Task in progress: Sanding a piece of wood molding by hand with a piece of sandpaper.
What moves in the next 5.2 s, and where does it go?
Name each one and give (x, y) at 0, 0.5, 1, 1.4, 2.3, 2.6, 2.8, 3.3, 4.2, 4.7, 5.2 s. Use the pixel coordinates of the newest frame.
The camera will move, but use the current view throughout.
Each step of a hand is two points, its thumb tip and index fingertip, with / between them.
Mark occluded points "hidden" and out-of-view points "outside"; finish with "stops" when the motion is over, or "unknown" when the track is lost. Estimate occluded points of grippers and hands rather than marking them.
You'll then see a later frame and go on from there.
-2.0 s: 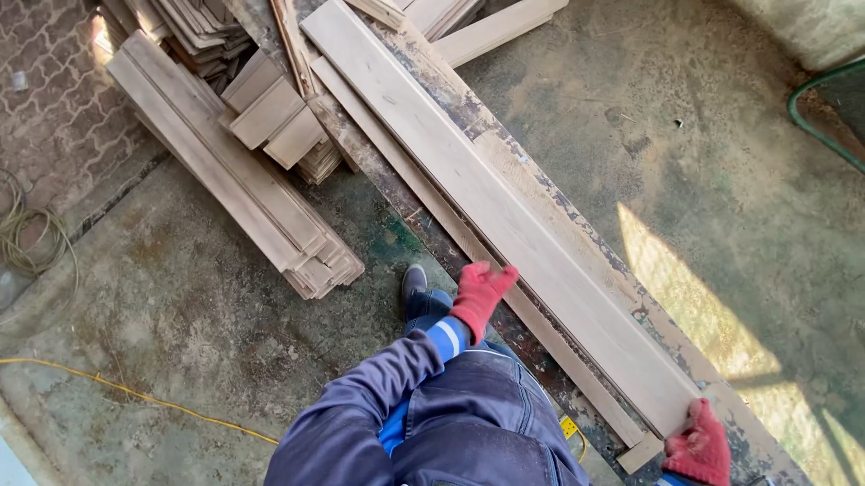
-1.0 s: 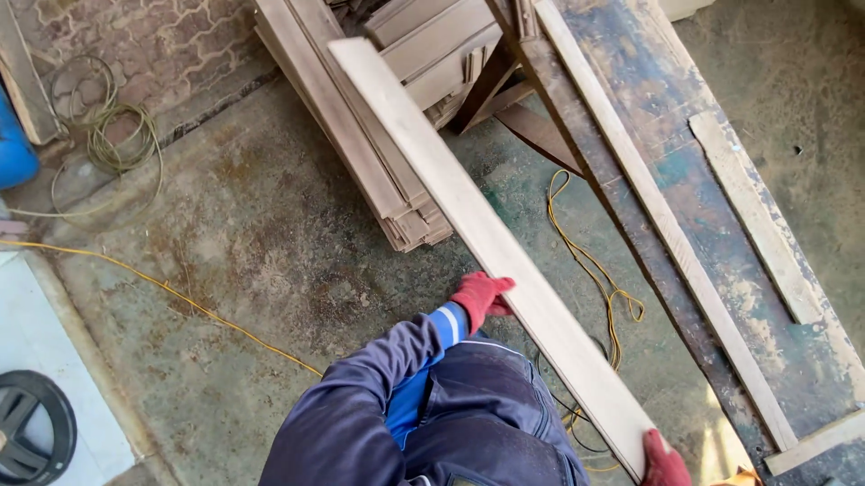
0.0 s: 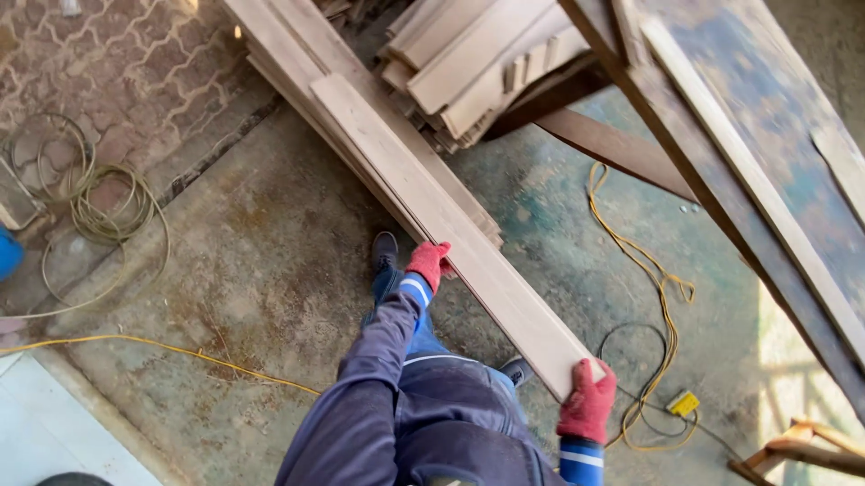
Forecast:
long pale wood molding board: (441, 223) (348, 111) (317, 53) (333, 30) stops
left hand: (444, 243)/(443, 247) (350, 132)/(348, 138) (333, 96)/(323, 91) (330, 161)/(322, 154) (580, 278)/(590, 271) (645, 368)/(662, 361) (677, 415)/(691, 405) outside outside outside (630, 465)/(623, 446)
right hand: (583, 369)/(591, 363) (461, 207)/(475, 204) (442, 148)/(463, 154) (447, 193)/(465, 197) (580, 413)/(592, 413) (472, 449)/(475, 449) (480, 466)/(481, 466) outside outside outside outside

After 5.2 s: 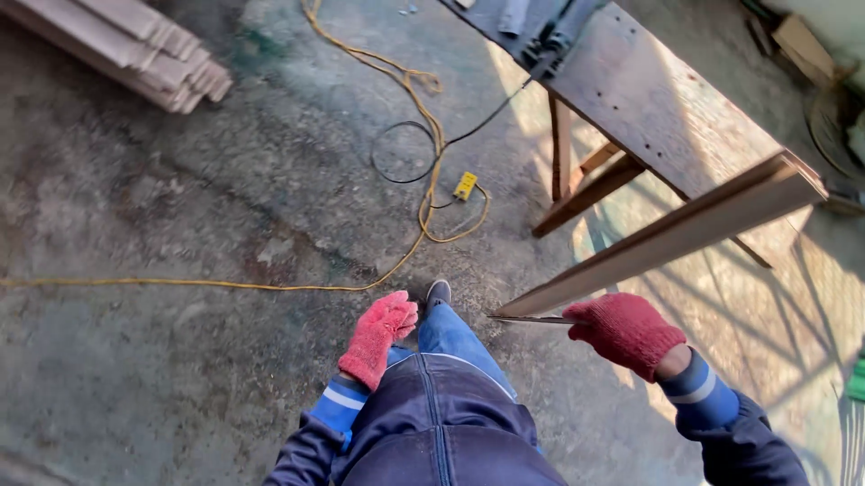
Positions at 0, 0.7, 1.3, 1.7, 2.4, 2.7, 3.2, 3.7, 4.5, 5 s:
long pale wood molding board: (547, 320) (316, 200) outside outside outside outside outside outside outside outside
folded gray-blue sandpaper: (514, 16) (514, 16) (514, 16) (514, 16) (514, 16) (514, 16) (514, 16) (531, 110) outside outside
left hand: (403, 308)/(401, 295) (219, 185)/(248, 173) outside outside outside outside outside outside outside outside
right hand: (567, 327)/(571, 327) (508, 268)/(497, 214) unknown

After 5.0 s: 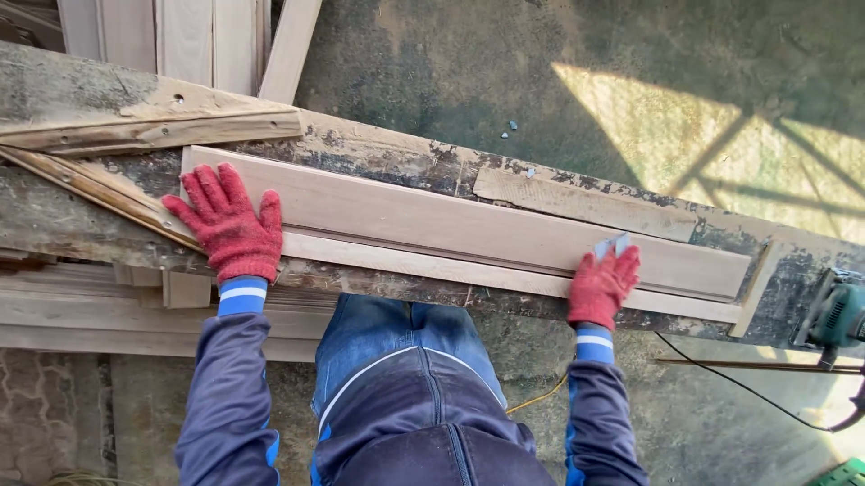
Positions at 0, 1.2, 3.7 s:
long pale wood molding board: (473, 229) (445, 200) (409, 249)
folded gray-blue sandpaper: (612, 250) (501, 209) (190, 183)
left hand: (273, 195)/(223, 168) (247, 196)/(237, 183) (196, 218)/(215, 228)
right hand: (584, 253)/(614, 245) (490, 219)/(524, 210) (255, 233)/(275, 197)

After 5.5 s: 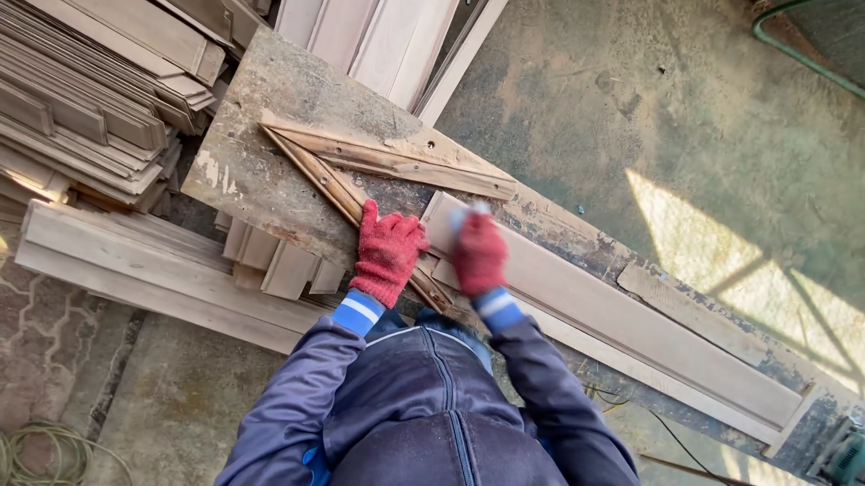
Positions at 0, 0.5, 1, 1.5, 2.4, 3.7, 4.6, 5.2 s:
folded gray-blue sandpaper: (469, 219) (506, 244) (461, 232) (507, 235) (494, 230) (589, 261) (483, 225) (444, 203)
right hand: (474, 214)/(475, 219) (501, 245)/(509, 251) (454, 240)/(474, 244) (503, 226)/(510, 246) (490, 234)/(494, 238) (575, 274)/(588, 251) (494, 232)/(494, 228) (451, 209)/(458, 216)

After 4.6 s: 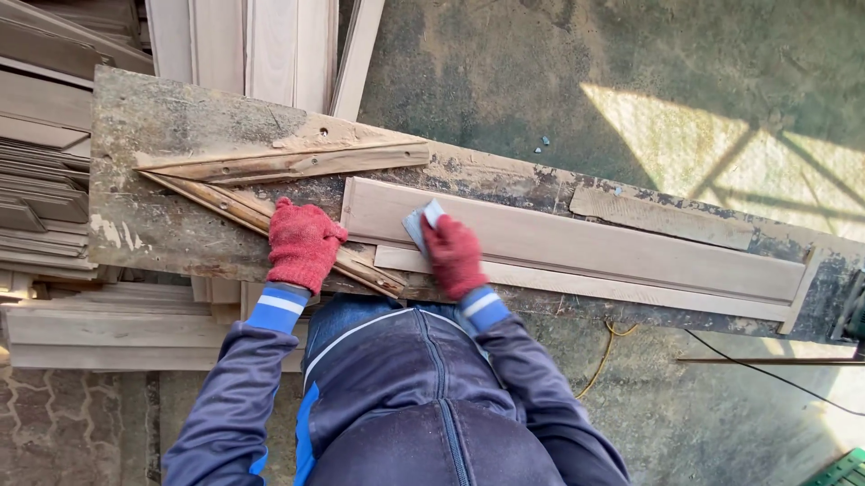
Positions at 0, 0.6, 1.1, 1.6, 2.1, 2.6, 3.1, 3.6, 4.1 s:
folded gray-blue sandpaper: (423, 223) (376, 208) (388, 209) (446, 215) (433, 230) (393, 203) (404, 211) (368, 188) (486, 238)
right hand: (435, 227)/(435, 223) (384, 213)/(393, 219) (386, 211)/(403, 221) (439, 214)/(455, 226) (437, 232)/(438, 224) (393, 207)/(408, 204) (401, 204)/(423, 217) (364, 193)/(384, 200) (486, 238)/(492, 236)

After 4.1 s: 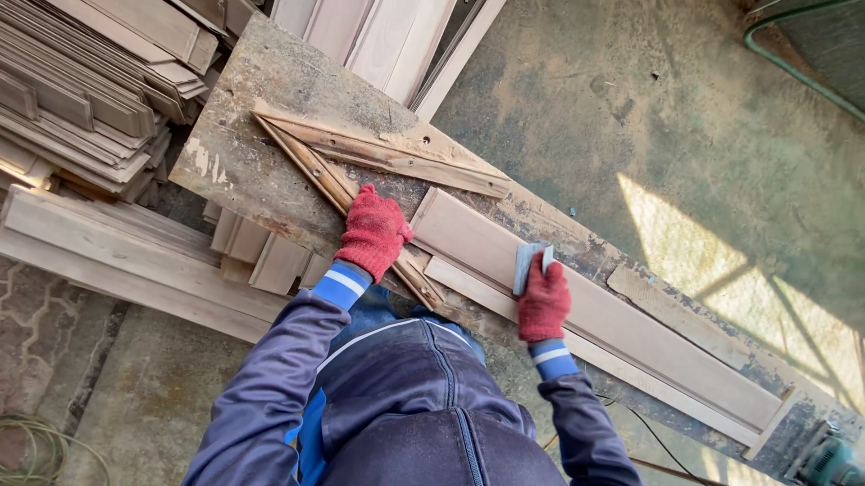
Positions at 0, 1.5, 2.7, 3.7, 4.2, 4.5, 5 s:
long pale wood molding board: (595, 313) (595, 313) (568, 359) (576, 357) stops
folded gray-blue sandpaper: (532, 263) (487, 242) (437, 262) (429, 290) (445, 288) (472, 252) (442, 282)
left hand: (407, 239)/(403, 237) (412, 234)/(413, 230) (504, 342)/(496, 292) (506, 366)/(498, 309) (507, 369)/(499, 311) (507, 369)/(501, 311) (507, 362)/(502, 305)
right hand: (534, 264)/(538, 263) (492, 239)/(494, 233) (449, 248)/(437, 262) (439, 280)/(436, 291) (465, 271)/(454, 280) (469, 247)/(462, 254) (453, 266)/(447, 280)

